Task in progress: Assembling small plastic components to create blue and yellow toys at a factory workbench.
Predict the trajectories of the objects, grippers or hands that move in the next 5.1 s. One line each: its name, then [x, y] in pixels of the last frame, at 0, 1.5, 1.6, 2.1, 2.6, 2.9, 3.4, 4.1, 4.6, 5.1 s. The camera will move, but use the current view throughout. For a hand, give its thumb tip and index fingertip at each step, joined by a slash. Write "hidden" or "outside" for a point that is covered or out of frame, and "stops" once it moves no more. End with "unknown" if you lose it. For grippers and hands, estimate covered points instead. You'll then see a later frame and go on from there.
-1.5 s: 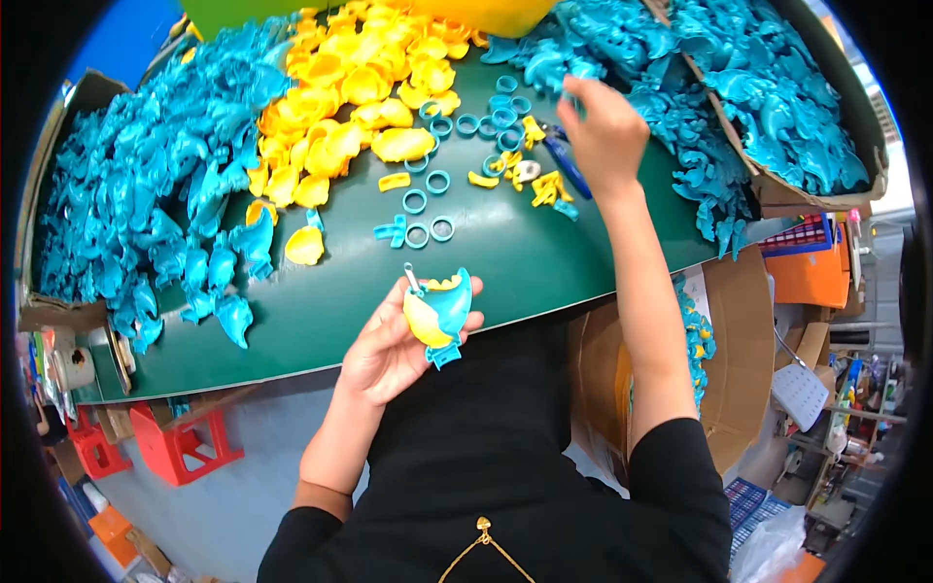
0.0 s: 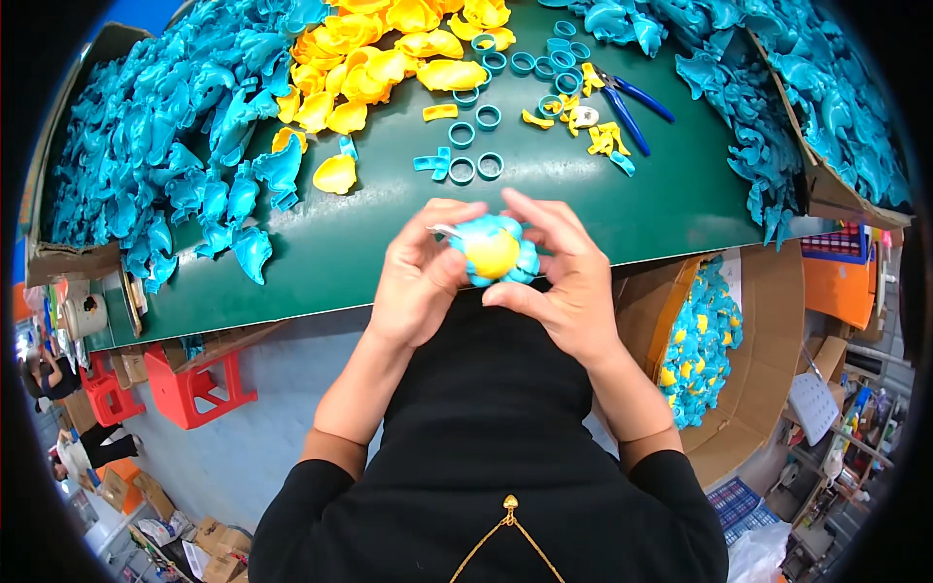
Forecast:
blue and yellow toy: [491, 251] [533, 36] [540, 30] hidden hidden hidden hidden hidden hidden hidden
blue toy body shell: [242, 195] [242, 195] [242, 195] [256, 171] [466, 255] [491, 278] [525, 244] [520, 236] [505, 236] [484, 235]
small yellow plastic strip: hidden hidden hidden hidden hidden hidden [556, 224] [541, 236] [528, 241] [505, 250]
yellow curved shell piece: [452, 74] [452, 74] [452, 74] [452, 74] [452, 74] [452, 74] [452, 74] [452, 74] [452, 74] [450, 127]
left hand: [461, 257]/[459, 185] [495, 255]/[498, 242] [425, 216]/[423, 201] [280, 165]/[256, 166] [469, 315]/[471, 250] [468, 289]/[477, 273] [511, 278]/[517, 261] [514, 272]/[521, 260] [490, 275]/[500, 258] [496, 277]/[483, 257]
right hand: [482, 287]/[498, 202] [512, 47]/[527, 15] [522, 46]/[530, 21] [713, 301]/[722, 295] [634, 150]/[633, 145] [573, 133]/[590, 140] [560, 239]/[561, 225] [547, 246]/[550, 240] [549, 240]/[545, 229] [460, 116]/[468, 109]

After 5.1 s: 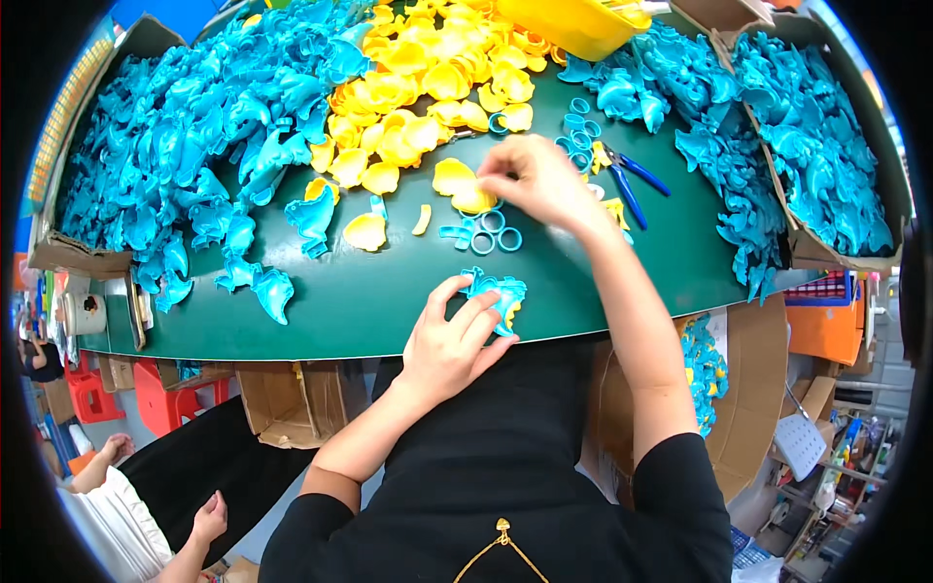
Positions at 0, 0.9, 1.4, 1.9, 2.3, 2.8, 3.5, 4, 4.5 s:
blue toy body shell: [496, 297] [483, 322] [484, 318] [486, 305] [474, 305] [477, 305] [529, 341] [568, 300] [531, 313]
small yellow plastic strip: [513, 312] [493, 344] [499, 339] [501, 325] [496, 331] [498, 332] [554, 347] [577, 276] [526, 288]
small metal clasp: hidden [510, 337] [513, 330] [519, 312] hidden hidden hidden [551, 258] [497, 294]
yellow curved shell piece: [452, 176] [452, 176] [452, 176] [456, 157] [482, 290] [486, 294] [517, 310] [547, 298] [522, 332]
blue toy half shell: hidden hidden hidden hidden hidden hidden [727, 164] [692, 143] [676, 187]
left hand: [503, 336]/[493, 317] [481, 360]/[485, 331] [471, 338]/[483, 325] [474, 330]/[483, 320] [478, 334]/[483, 319] [473, 336]/[487, 316] [479, 288]/[528, 316] [529, 264]/[559, 268] [504, 327]/[541, 271]
right hand: [480, 186]/[487, 180] [513, 335]/[514, 328] [511, 323]/[526, 312] [468, 154]/[477, 148] [496, 289]/[503, 289] [498, 294]/[509, 292] [539, 319]/[535, 304] [686, 154]/[682, 143] [680, 190]/[681, 158]

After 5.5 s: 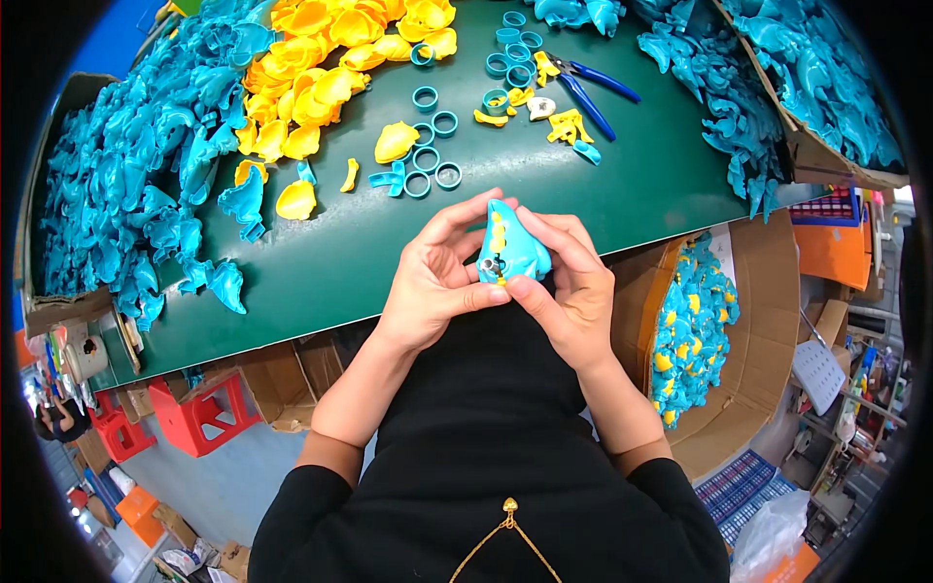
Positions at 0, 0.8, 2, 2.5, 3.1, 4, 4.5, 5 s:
blue toy body shell: [503, 248] [476, 256] [539, 174] [528, 194] hidden hidden hidden hidden
small yellow plastic strip: [499, 233] [448, 255] hidden hidden hidden hidden hidden hidden
small metal clasp: [491, 267] [472, 236] hidden [554, 189] hidden hidden hidden hidden
blue toy half shell: [525, 248] [481, 271] hidden hidden hidden hidden hidden hidden
blue toy body shell: [243, 203] [243, 203] [243, 203] [243, 203] [242, 203] [476, 244] [495, 237] [486, 232]
small yellow plastic strip: hidden hidden hidden hidden hidden [514, 139] [528, 211] [499, 227]
left hand: [509, 296]/[493, 190] [451, 281]/[443, 239] [506, 213]/[507, 133] [513, 203]/[506, 187] [255, 206]/[231, 193] [477, 276]/[483, 250] [486, 270]/[492, 243] [486, 267]/[493, 246]
right hand: [508, 280]/[519, 212] [507, 286]/[507, 225] [518, 201]/[534, 152] [527, 202]/[523, 173] [688, 283]/[693, 276] [522, 153]/[524, 133] [538, 216]/[541, 209] [522, 236]/[521, 229]

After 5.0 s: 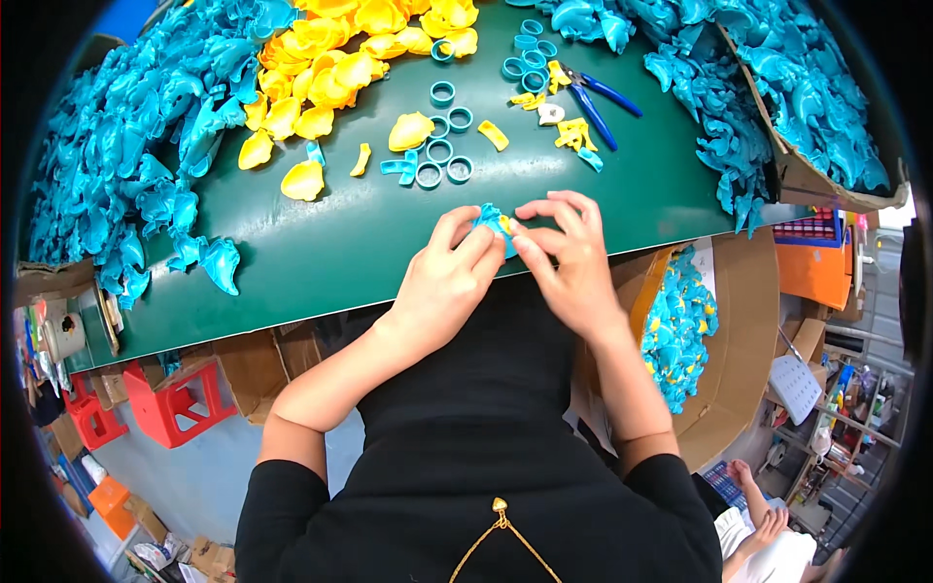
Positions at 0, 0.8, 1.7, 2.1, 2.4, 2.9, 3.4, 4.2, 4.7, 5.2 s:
blue toy body shell: [494, 227] [469, 232] [469, 237] [480, 260] [481, 261] [475, 259] [483, 250] [472, 242] [479, 240] [503, 276]
small yellow plastic strip: [506, 224] [486, 258] [484, 263] [492, 289] [493, 288] [487, 288] [497, 277] [491, 276] [497, 272] [524, 262]
small metal clasp: hidden hidden [446, 89] [508, 277] [518, 274] [506, 276] [519, 263] hidden hidden [504, 228]
yellow curved shell piece: [410, 131] [410, 131] [410, 131] [410, 131] [410, 131] [410, 131] [395, 115] [488, 230] [492, 228] [471, 256]
left hand: [488, 263]/[499, 243] [458, 263]/[468, 246] [460, 269]/[470, 247] [467, 287]/[478, 270] [469, 286]/[479, 270] [468, 281]/[472, 271] [466, 283]/[485, 260] [470, 278]/[475, 264] [477, 279]/[482, 261] [451, 221]/[511, 240]
right hand: [528, 234]/[527, 228] [409, 82]/[424, 74] [449, 97]/[448, 89] [515, 276]/[511, 275] [528, 274]/[522, 275] [512, 272]/[510, 274] [407, 116]/[409, 100] [501, 239]/[503, 225] [508, 246]/[503, 215] [629, 64]/[624, 29]

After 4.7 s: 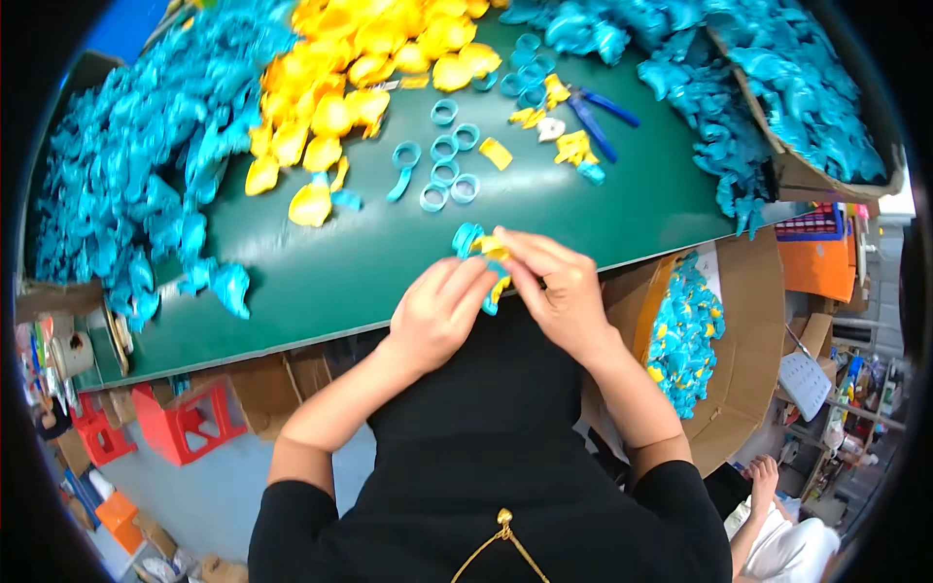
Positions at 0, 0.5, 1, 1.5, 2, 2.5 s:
blue toy body shell: [481, 258] [501, 293] [471, 271] [466, 263] [469, 263] [474, 261]
small yellow plastic strip: [500, 289] [526, 277] [463, 240] [459, 246] [461, 250] hidden
small metal clasp: hidden [504, 245] [426, 251] [452, 280] [468, 283] [437, 235]
yellow curved shell piece: [493, 246] [474, 275] [456, 290] [481, 291] [484, 273] [488, 254]
blue toy half shell: hidden [608, 40] [543, 195] [534, 237] [489, 265] [482, 280]
left hand: [480, 296]/[485, 279] [452, 241]/[512, 256] [432, 290]/[476, 214] [480, 314]/[452, 209] [484, 310]/[450, 202] [441, 282]/[448, 232]
right hand: [510, 263]/[503, 232] [617, 73]/[610, 38] [556, 207]/[554, 173] [516, 274]/[524, 208] [466, 312]/[479, 224] [497, 290]/[505, 240]

